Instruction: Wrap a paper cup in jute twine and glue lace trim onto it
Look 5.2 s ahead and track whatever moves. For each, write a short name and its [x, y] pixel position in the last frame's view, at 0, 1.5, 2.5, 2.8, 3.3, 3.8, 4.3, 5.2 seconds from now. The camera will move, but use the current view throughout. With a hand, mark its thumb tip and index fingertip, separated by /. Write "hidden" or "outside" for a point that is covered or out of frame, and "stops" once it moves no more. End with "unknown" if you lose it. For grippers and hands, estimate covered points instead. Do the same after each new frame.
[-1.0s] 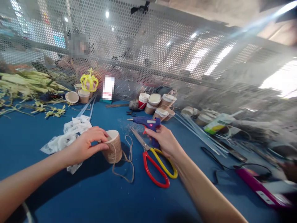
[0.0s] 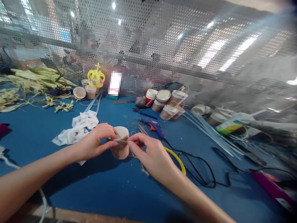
twine-wrapped paper cup: [121, 144] [122, 159] [119, 161] [118, 159] [118, 144] [117, 138] [117, 138] [120, 142]
blue hot glue gun: [155, 126] [155, 126] [155, 126] [155, 126] [155, 126] [155, 126] [153, 124] [153, 149]
jute twine strand: [133, 155] [138, 164] [132, 170] [130, 169] [126, 168] [135, 166] [133, 165] [132, 167]
left hand: [118, 143]/[116, 146] [118, 147]/[117, 151] [125, 151]/[119, 154] [125, 151]/[120, 156] [116, 135]/[114, 139] [115, 134]/[113, 138] [113, 138]/[112, 141] [115, 137]/[115, 140]
right hand: [130, 143]/[127, 147] [134, 145]/[139, 149] [131, 149]/[134, 156] [129, 151]/[130, 159] [132, 205]/[123, 198] [153, 144]/[149, 147] [152, 126]/[154, 124] [141, 155]/[145, 153]

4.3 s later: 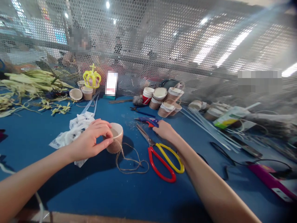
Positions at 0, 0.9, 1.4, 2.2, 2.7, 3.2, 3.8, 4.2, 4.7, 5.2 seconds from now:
blue hot glue gun: [150, 122] [149, 147] [149, 148] [152, 143] stops
right hand: [150, 125]/[152, 122] [139, 154]/[142, 152] [138, 154]/[141, 155] [141, 150]/[143, 152] [140, 151]/[144, 157] [140, 150]/[140, 148] [142, 148]/[153, 161] [143, 147]/[153, 162] [141, 147]/[149, 158] [142, 148]/[147, 155]

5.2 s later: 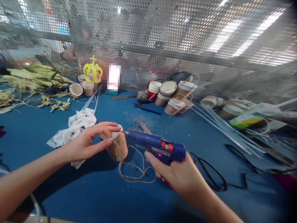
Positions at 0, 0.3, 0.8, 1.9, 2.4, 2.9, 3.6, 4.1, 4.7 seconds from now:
twine-wrapped paper cup: [117, 144] [118, 144] [118, 145] [117, 145] [117, 145] [115, 146] [115, 145] [119, 148] [119, 161]
blue hot glue gun: [158, 147] [159, 149] [157, 153] [157, 148] [157, 141] [168, 115] [158, 123] stops
jute twine strand: [133, 172] [133, 172] [133, 173] [132, 173] [133, 173] [135, 176] [133, 177] [132, 183] [136, 196]
left hand: [111, 140]/[109, 144] [110, 140]/[108, 144] [111, 140]/[110, 143] [110, 141]/[108, 144] [110, 141]/[109, 143] [110, 140]/[108, 144] [111, 139]/[109, 143] [113, 147]/[111, 151] [113, 151]/[112, 154]
right hand: [146, 152]/[151, 160] [146, 154]/[149, 160] [144, 156]/[144, 152] [145, 154]/[155, 169] [144, 148]/[154, 161] [161, 118]/[160, 123] [130, 142]/[135, 141] [130, 140]/[129, 147] [133, 143]/[135, 151]

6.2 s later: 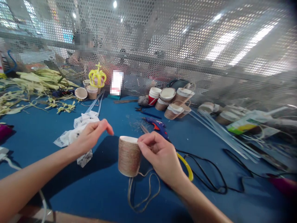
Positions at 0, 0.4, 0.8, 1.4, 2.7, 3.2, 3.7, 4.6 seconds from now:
twine-wrapped paper cup: [129, 157] [124, 163] [123, 164] [122, 159] [122, 145] stops
blue hot glue gun: [159, 126] [159, 126] [159, 126] [159, 126] [164, 146] [159, 153] [160, 153] [157, 154]
jute twine strand: [142, 195] [137, 203] [136, 206] [141, 199] [140, 184] stops
left hand: [110, 124]/[112, 134] [126, 161]/[128, 152] [127, 156]/[123, 159] [120, 149]/[117, 151] [118, 140]/[115, 143] stops
right hand: [139, 142]/[144, 148] [132, 155]/[135, 161] [130, 156]/[132, 162] [139, 146]/[139, 142] [148, 151]/[148, 156] [146, 157]/[146, 155] [148, 154]/[144, 151] [147, 155]/[145, 159]

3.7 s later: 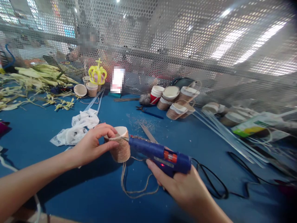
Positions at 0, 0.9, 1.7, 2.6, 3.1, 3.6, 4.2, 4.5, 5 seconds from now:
blue hot glue gun: [161, 156] [159, 157] [162, 152] [162, 152] [162, 152] [158, 157] [163, 151] [163, 147] [163, 145]
right hand: [148, 156]/[144, 154] [148, 158]/[145, 163] [150, 155]/[146, 154] [149, 157]/[147, 156] [149, 160]/[147, 157] [145, 160]/[144, 166] [149, 156]/[149, 157] [149, 152]/[151, 157] [150, 150]/[153, 159]

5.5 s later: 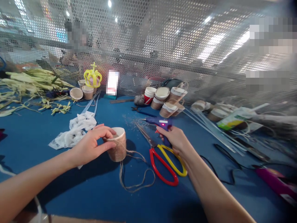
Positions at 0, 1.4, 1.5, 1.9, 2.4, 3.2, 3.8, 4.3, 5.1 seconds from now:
twine-wrapped paper cup: [116, 146] [118, 148] [118, 149] [119, 155] [120, 163] [123, 163] [121, 164] [119, 164] [117, 146]
jute twine strand: [135, 183] [135, 184] [135, 184] [137, 189] [139, 198] [135, 199] [132, 201] [131, 204] [130, 181]
left hand: [115, 142]/[111, 144] [115, 146]/[113, 149] [115, 147]/[113, 150] [115, 151]/[111, 153] [117, 152]/[111, 154] [118, 159]/[120, 150] [122, 155]/[116, 157] [121, 155]/[117, 159] [112, 142]/[112, 145]
right hand: [157, 126]/[158, 132] [132, 140]/[132, 146] [132, 140]/[133, 146] [132, 141]/[133, 146] [132, 144]/[134, 150] [132, 149]/[137, 152] [130, 153]/[135, 158] [127, 156]/[132, 161] [167, 121]/[166, 126]

